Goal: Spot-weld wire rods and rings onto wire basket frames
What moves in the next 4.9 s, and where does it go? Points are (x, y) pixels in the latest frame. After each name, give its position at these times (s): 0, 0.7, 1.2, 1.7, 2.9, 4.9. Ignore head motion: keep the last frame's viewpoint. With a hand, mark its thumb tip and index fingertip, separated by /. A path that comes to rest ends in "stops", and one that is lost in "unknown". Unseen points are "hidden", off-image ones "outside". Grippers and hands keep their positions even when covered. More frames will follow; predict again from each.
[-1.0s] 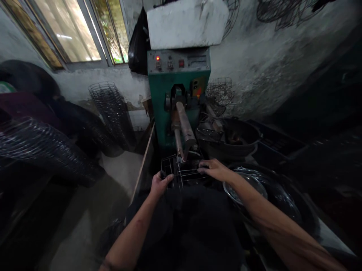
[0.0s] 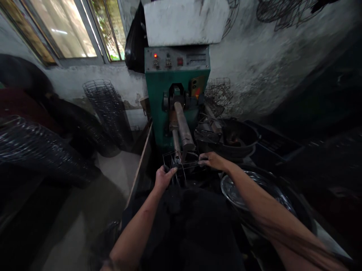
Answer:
left hand: (176, 168)/(170, 173) (176, 167)/(170, 171) (178, 178)/(176, 179) (176, 176)/(174, 181) (176, 172)/(171, 179) unknown
right hand: (198, 163)/(200, 165) (198, 164)/(199, 163) (204, 161)/(203, 160) (205, 168)/(209, 157) (195, 166)/(194, 167) (213, 182)/(212, 181)

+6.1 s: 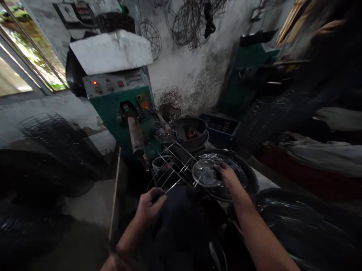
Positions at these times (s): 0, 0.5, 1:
wire basket frame: (173, 172) (167, 182) (166, 188)
left hand: (163, 196)/(163, 196) (151, 206)/(155, 206) (159, 219)/(158, 215)
right hand: (212, 165)/(213, 164) (182, 167)/(183, 166) (180, 168)/(180, 167)

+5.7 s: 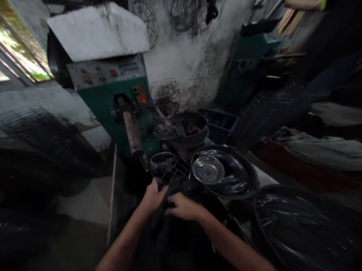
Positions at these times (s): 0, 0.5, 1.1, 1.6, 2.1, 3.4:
wire basket frame: (171, 175) (168, 175) (166, 170) (166, 172) (160, 172) (161, 171)
left hand: (167, 187)/(163, 185) (152, 191)/(153, 188) (153, 184)/(153, 182) (153, 185)/(152, 186) (150, 184)/(151, 185) (152, 181)/(150, 191)

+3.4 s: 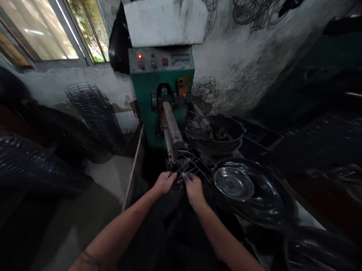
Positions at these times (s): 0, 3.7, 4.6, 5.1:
wire basket frame: (189, 167) (165, 182) (148, 189) (137, 184)
left hand: (178, 173)/(173, 182) (164, 177)/(159, 182) (140, 165)/(143, 165) (125, 157)/(130, 151)
right hand: (181, 171)/(182, 177) (166, 207)/(162, 202) (164, 172)/(161, 168) (162, 167)/(159, 165)

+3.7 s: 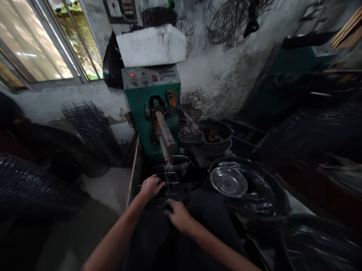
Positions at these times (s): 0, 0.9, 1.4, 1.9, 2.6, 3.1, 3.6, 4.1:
wire basket frame: (163, 184) (148, 193) (137, 187) (150, 209) (169, 224) (165, 210) (165, 211) (165, 215)
left hand: (162, 180)/(158, 185) (139, 171)/(141, 170) (124, 162)/(129, 157) (130, 179)/(137, 174) (164, 177)/(163, 180) (164, 167)/(164, 169) stops
right hand: (166, 208)/(162, 204) (162, 175)/(159, 172) (159, 169)/(156, 168) (168, 173)/(155, 161) (185, 179)/(179, 177) (182, 169)/(177, 168) stops

